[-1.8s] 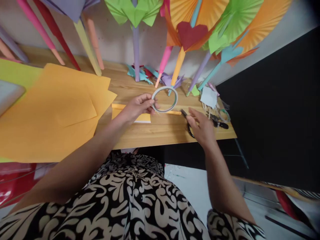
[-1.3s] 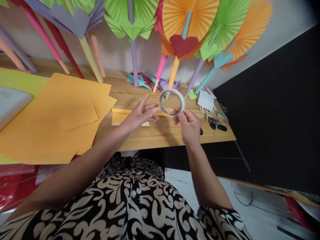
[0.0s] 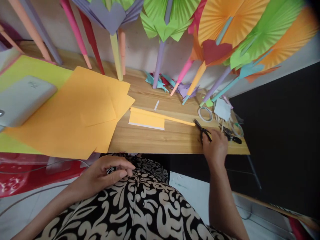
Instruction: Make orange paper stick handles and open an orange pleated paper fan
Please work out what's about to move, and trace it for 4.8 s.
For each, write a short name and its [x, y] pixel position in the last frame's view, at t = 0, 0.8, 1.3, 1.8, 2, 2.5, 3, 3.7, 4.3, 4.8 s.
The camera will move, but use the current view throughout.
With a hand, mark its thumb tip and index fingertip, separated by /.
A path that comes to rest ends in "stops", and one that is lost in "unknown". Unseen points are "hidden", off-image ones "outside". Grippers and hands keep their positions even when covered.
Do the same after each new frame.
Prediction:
black scissors: [203, 131] [214, 135] stops
orange paper stick with wrapping sheet: [157, 119] [158, 120] [158, 138] [156, 138] stops
long white tape backing strip: [146, 127] [146, 127] [148, 150] [130, 153] [130, 153] hidden hidden hidden hidden hidden
left hand: [127, 171]/[133, 171] [133, 165]/[138, 170] [132, 160]/[136, 162] [128, 156]/[130, 160] [130, 157]/[132, 159] [131, 157]/[131, 158] [128, 156]/[129, 158] [127, 156]/[128, 161] [127, 157]/[129, 157] [128, 157]/[127, 158]
right hand: [202, 133]/[202, 128] [161, 119]/[157, 111] [159, 135]/[153, 132] [137, 152]/[135, 154] [133, 153]/[132, 154] [132, 152]/[131, 154] [130, 153]/[129, 155] [128, 153]/[128, 156] stops

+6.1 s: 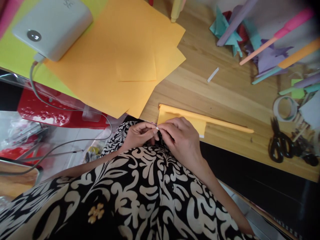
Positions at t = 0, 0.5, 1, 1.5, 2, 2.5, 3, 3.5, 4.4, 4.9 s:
long white tape backing strip: hidden hidden hidden hidden hidden hidden hidden [167, 127] [229, 147] hidden
left hand: [161, 130]/[157, 131] [160, 131]/[157, 131] [161, 133]/[157, 131] [160, 130]/[157, 131] [159, 130]/[158, 132] [159, 131]/[157, 132] [160, 131]/[158, 131] [158, 131]/[157, 133] [150, 124]/[170, 123] [162, 133]/[169, 128]
right hand: [161, 128]/[158, 130] [160, 128]/[159, 130] [160, 128]/[159, 130] [159, 129]/[159, 130] [160, 129]/[160, 133] [161, 129]/[159, 132] [162, 128]/[160, 132] [173, 125]/[170, 129] [262, 166]/[257, 166] [221, 166]/[239, 154]

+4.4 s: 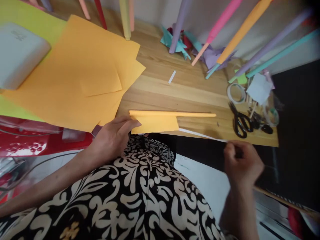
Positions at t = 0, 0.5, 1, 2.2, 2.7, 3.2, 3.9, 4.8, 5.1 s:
orange paper stick with wrapping sheet: [166, 119] [167, 119] [168, 119] [171, 117] [169, 112] [169, 115] [172, 122] stops
left hand: [123, 130]/[141, 125] [137, 136]/[142, 130] [135, 132]/[145, 127] [135, 119]/[140, 119] [133, 110]/[136, 101] [132, 114]/[137, 97] [131, 123]/[142, 118] [132, 118]/[138, 117] [132, 119]/[136, 121]
right hand: [228, 145]/[225, 145] [200, 154]/[209, 139] [171, 135]/[173, 118] [179, 123]/[177, 112] [177, 113]/[179, 119] [175, 117]/[177, 120] [177, 124]/[175, 121] [176, 122]/[175, 122] [175, 123]/[175, 123]

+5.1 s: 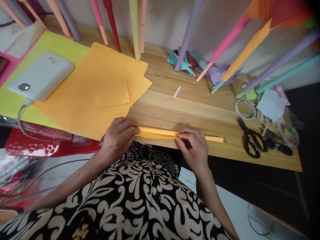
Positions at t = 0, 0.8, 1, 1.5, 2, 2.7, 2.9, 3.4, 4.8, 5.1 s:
orange paper stick with wrapping sheet: [174, 135] [174, 133] [175, 135] [175, 135] [176, 134] [175, 135] [176, 132] [176, 130] [178, 130] [181, 131]
left hand: [136, 130]/[139, 132] [137, 130]/[140, 130] [137, 130]/[141, 129] [138, 132]/[138, 134] [139, 129]/[139, 133] [138, 129]/[138, 134] [139, 130]/[139, 132] [139, 131]/[140, 133] [134, 123]/[137, 113] [128, 120]/[133, 109]
right hand: [178, 136]/[178, 137] [178, 135]/[176, 132] [179, 137]/[176, 135] [177, 137]/[176, 136] [178, 133]/[178, 135] [177, 136]/[178, 133] [179, 133]/[178, 133] [179, 132]/[179, 124] [182, 130]/[179, 129] [183, 130]/[179, 129]

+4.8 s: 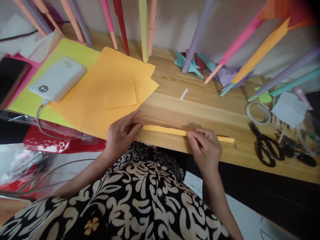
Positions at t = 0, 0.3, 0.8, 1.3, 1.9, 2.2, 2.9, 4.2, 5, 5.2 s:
left hand: [141, 124]/[144, 114] [135, 121]/[140, 111] [137, 125]/[143, 118] [147, 127]/[145, 126] [146, 127]/[146, 127] [145, 127]/[144, 129] [146, 124]/[146, 126] [148, 127]/[145, 128] [146, 125]/[145, 128] [148, 124]/[145, 129]

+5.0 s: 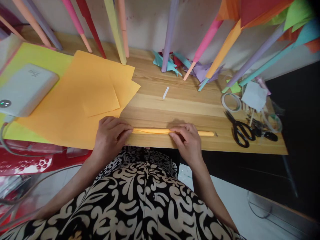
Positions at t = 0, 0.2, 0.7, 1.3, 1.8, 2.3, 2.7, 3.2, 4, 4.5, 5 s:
orange paper stick with wrapping sheet: [169, 132] [169, 132] [167, 132] [169, 131] [169, 131] [169, 131] [177, 123] [162, 128] [159, 129] [158, 134] [160, 132]
left hand: [131, 128]/[132, 131] [133, 127]/[131, 132] [127, 124]/[128, 127] [153, 149]/[159, 139] [152, 147]/[157, 138] [139, 145]/[142, 136] [130, 140]/[136, 126] [158, 115]/[164, 119] [150, 100]/[154, 104] [142, 81]/[149, 77] [147, 85]/[154, 83]
right hand: [171, 131]/[169, 131] [171, 132]/[169, 131] [173, 131]/[169, 131] [173, 130]/[169, 129] [166, 136]/[162, 128] [182, 135]/[178, 127] [174, 123]/[170, 116] [163, 120]/[159, 105] [160, 131]/[154, 125] [162, 132]/[154, 120] [156, 126]/[154, 134]

